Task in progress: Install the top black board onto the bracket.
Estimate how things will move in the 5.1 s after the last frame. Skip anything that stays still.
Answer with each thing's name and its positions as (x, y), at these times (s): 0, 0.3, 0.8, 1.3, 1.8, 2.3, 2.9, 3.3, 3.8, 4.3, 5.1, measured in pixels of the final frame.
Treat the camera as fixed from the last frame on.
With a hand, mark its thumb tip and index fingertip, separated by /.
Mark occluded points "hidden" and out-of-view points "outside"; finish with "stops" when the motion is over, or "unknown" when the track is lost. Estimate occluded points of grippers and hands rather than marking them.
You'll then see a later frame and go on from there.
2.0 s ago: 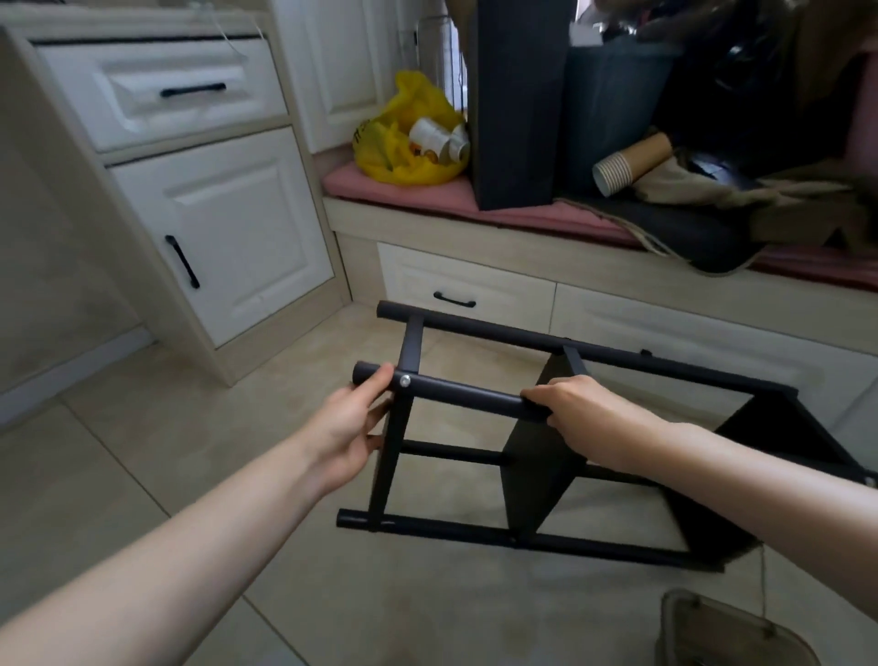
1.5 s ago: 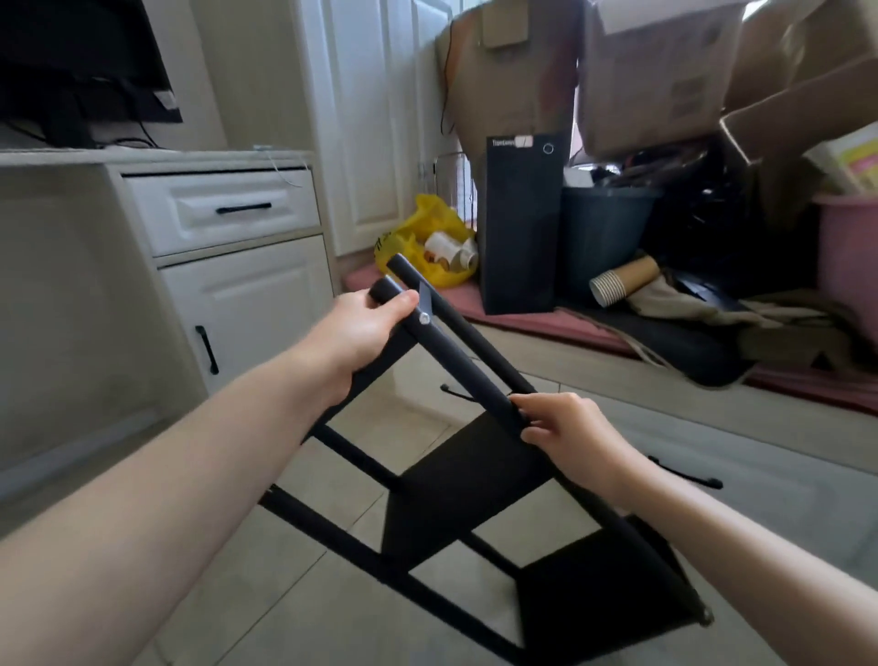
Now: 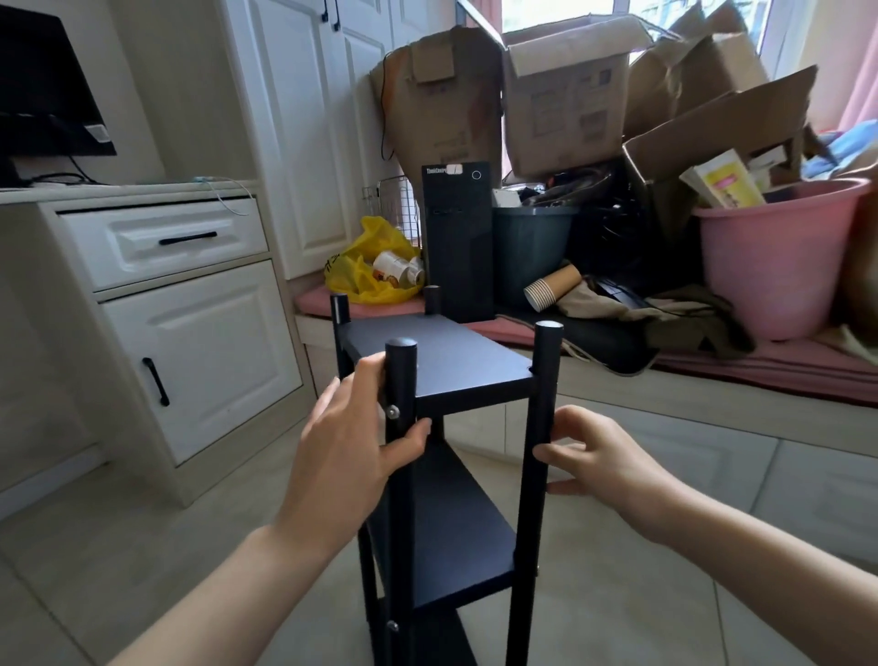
black three-tier shelf rack: (442, 501) (460, 503) (463, 509) (459, 517) (463, 515) (475, 509) (475, 516) (479, 520) (476, 524) (485, 528) (485, 514)
left hand: (429, 421)/(407, 367) (410, 424)/(399, 366) (389, 445)/(389, 392) (388, 445)/(351, 439) (505, 469)/(523, 460) (513, 448)/(520, 418) (517, 446)/(529, 420) (514, 448)/(524, 420) (511, 450)/(521, 426) (505, 452)/(515, 435) (517, 454)/(521, 435)
right hand: (535, 449)/(531, 438) (538, 463)/(539, 452) (521, 504)/(532, 483) (507, 519)/(521, 488) (548, 437)/(546, 391) (542, 418)/(522, 376) (537, 417)/(521, 380) (583, 454)/(579, 427) outside outside outside

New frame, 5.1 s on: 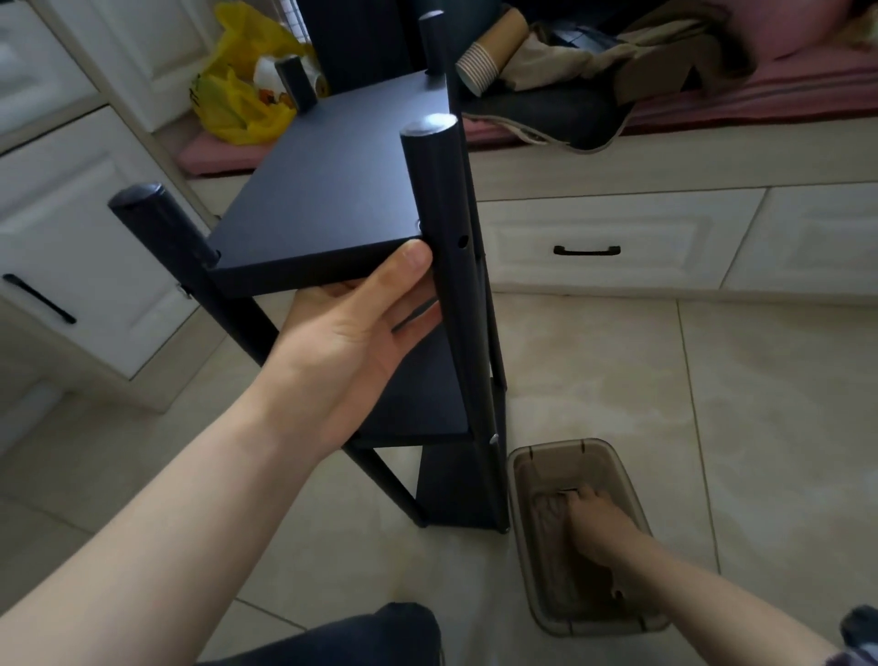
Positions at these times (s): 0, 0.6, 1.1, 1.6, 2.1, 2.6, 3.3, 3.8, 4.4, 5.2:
black three-tier shelf rack: (398, 350) (416, 336) (403, 352) (393, 378) (398, 375) (398, 372) (388, 373) stops
silver bolt: hidden hidden hidden (556, 397) (503, 286) (485, 265) (473, 256) (453, 250) stops
left hand: (422, 256)/(435, 231) (422, 262)/(436, 236) (434, 259)/(436, 234) (427, 251)/(444, 227) (391, 225)/(434, 225) (392, 231)/(426, 217) (383, 237)/(425, 225) (382, 233)/(425, 225) stops
right hand: (574, 519)/(566, 493) (587, 503)/(577, 493) (570, 498)/(571, 507) (558, 395)/(556, 396) (533, 319)/(538, 312) (509, 301)/(514, 289) (493, 287)/(500, 270) (455, 272)/(460, 257) (450, 268)/(454, 249) (453, 270)/(454, 252)

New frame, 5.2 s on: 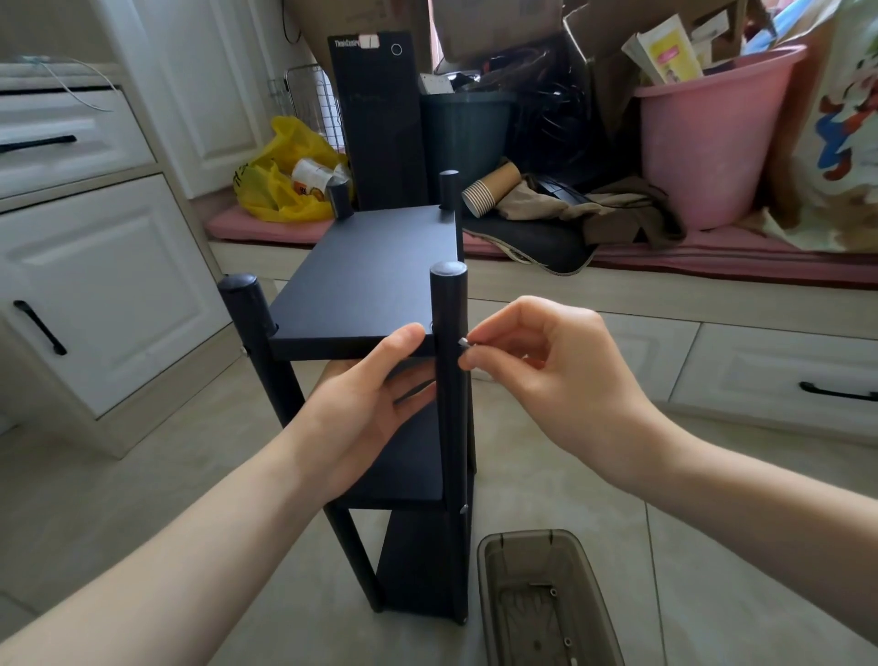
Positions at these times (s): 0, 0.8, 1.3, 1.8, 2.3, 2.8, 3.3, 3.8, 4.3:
left hand: (417, 322)/(444, 321) (411, 318)/(442, 315) (411, 319)/(437, 315) (423, 334)/(451, 321) (426, 334)/(450, 316) (456, 370)/(450, 359) (466, 341)/(439, 309) (454, 344)/(440, 309) (451, 344)/(434, 308)
right hand: (461, 358)/(466, 346) (459, 349)/(462, 342) (454, 350)/(461, 341) (457, 353)/(461, 345) (457, 336)/(478, 298) (452, 340)/(444, 303) (453, 319)/(444, 310) (431, 291)/(421, 324) (430, 301)/(411, 321)

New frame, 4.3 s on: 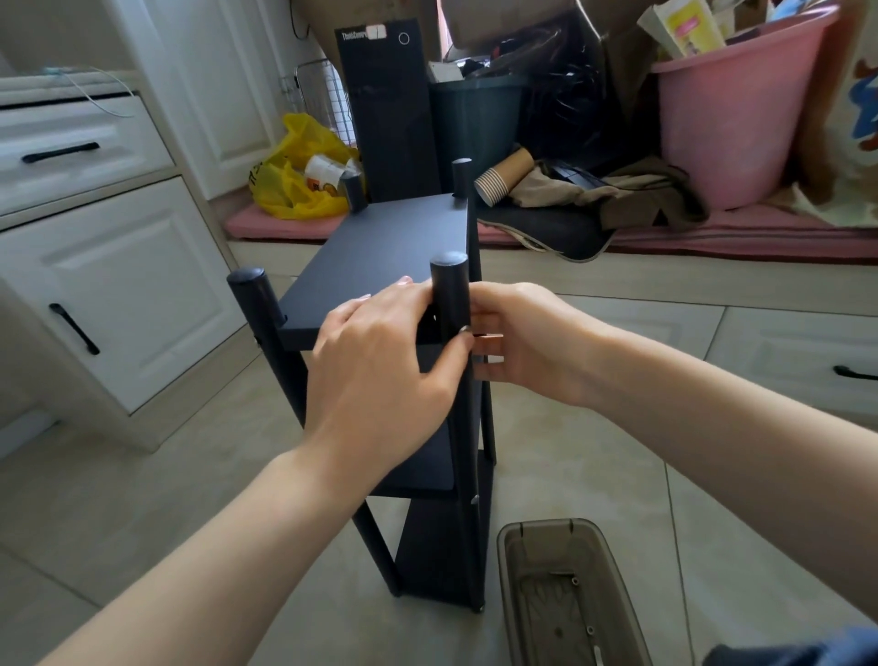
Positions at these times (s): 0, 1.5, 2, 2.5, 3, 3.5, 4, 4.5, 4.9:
black three-tier shelf rack: (414, 419) (444, 400) (454, 390) (435, 400) (377, 408) (291, 413) (304, 445) (370, 474) (375, 489)
silver bolt: (465, 331) (463, 329) (465, 328) (469, 327) (425, 320) (197, 308) (157, 482) (271, 575) (294, 629)
left hand: (462, 332)/(445, 297) (462, 323)/(444, 311) (465, 322)/(449, 309) (470, 322)/(451, 303) (428, 315)/(419, 290) (204, 303)/(203, 301) (157, 482)/(155, 472) (267, 584)/(272, 566) (290, 634)/(292, 616)
right hand: (441, 290)/(423, 311) (558, 597)/(555, 595) (572, 595)/(563, 590) (561, 569)/(553, 568) (476, 387)/(472, 381) (318, 370)/(311, 376) (293, 449)/(292, 452) (361, 501)/(360, 504) (364, 550)/(361, 551)

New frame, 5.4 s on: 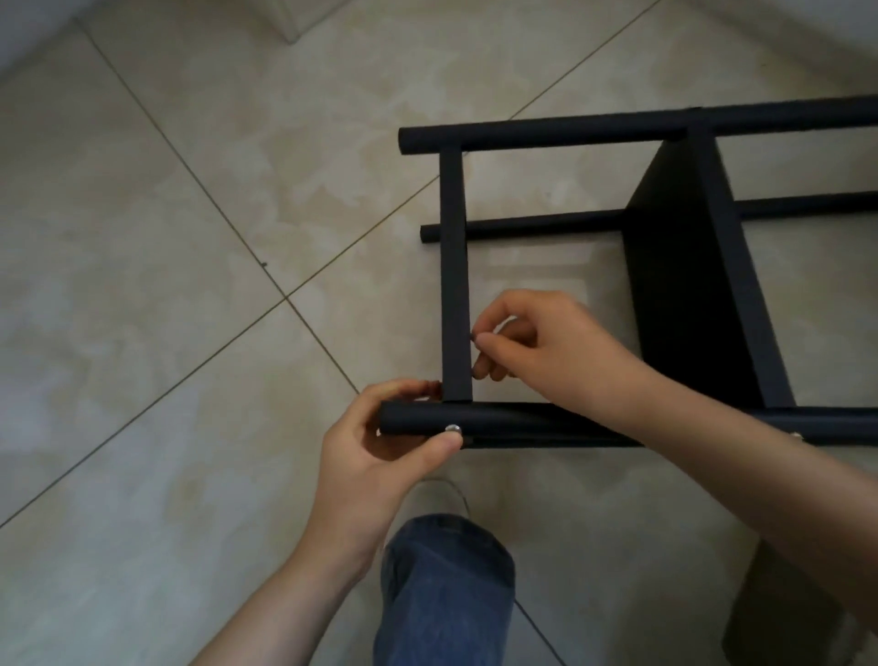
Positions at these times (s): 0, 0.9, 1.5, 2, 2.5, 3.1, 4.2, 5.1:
silver bolt: (453, 430) (449, 453) (454, 450) stops
small metal nut: (473, 335) (483, 378) hidden hidden hidden hidden hidden hidden
left hand: (453, 440)/(430, 384) (463, 448)/(467, 363) (472, 445)/(478, 360) (472, 447)/(481, 361) (473, 444)/(480, 364) (473, 444)/(477, 364) (473, 446)/(479, 365) (474, 448)/(485, 366)
right hand: (475, 338)/(469, 337) (482, 382)/(480, 386) (459, 407)/(457, 408) (461, 409)/(454, 408) (461, 415)/(457, 411) (458, 415)/(454, 414) (456, 416)/(462, 427) (452, 420)/(467, 421)

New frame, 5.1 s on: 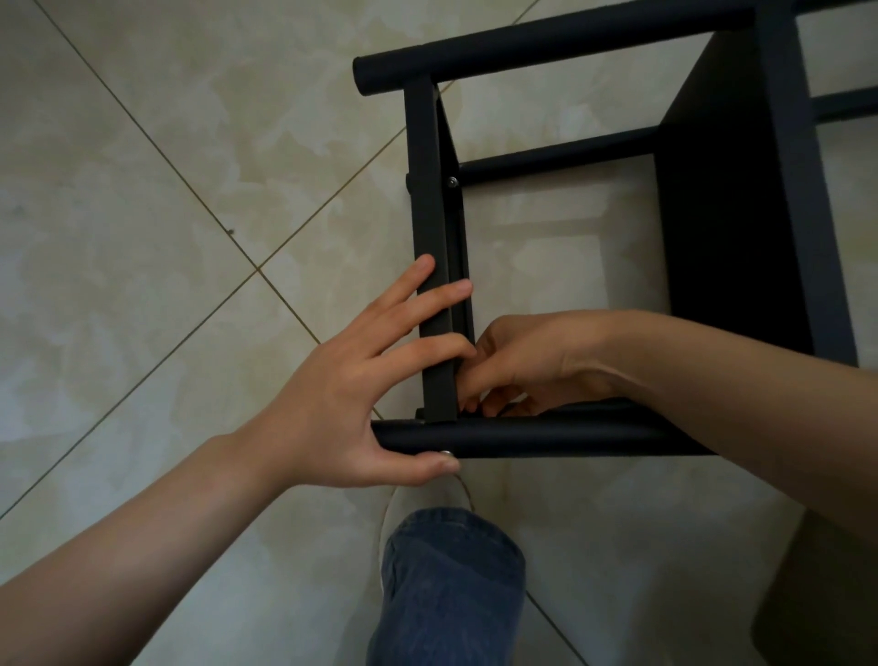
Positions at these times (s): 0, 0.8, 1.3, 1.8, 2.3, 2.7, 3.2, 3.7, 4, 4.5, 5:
black three-tier shelf rack: (745, 217) (747, 215) (749, 218) (753, 216) (753, 216) (755, 216) (753, 217) (752, 218) (757, 236) (800, 237) (827, 222)
left hand: (466, 450)/(477, 349) (467, 451)/(475, 350) (467, 451)/(478, 350) (467, 455)/(478, 352) (469, 454)/(476, 352) (471, 453)/(477, 351) (468, 455)/(479, 349) (468, 449)/(475, 335) (460, 457)/(444, 339) (446, 458)/(435, 381) (452, 436)/(437, 340)
right hand: (442, 412)/(458, 416) (451, 414)/(459, 419) (448, 413)/(454, 419) (449, 414)/(458, 418) (453, 411)/(456, 416) (450, 410)/(456, 419) (454, 412)/(459, 415) (445, 405)/(453, 416) (450, 379)/(462, 425) (567, 409)/(548, 405) (590, 427)/(548, 392)

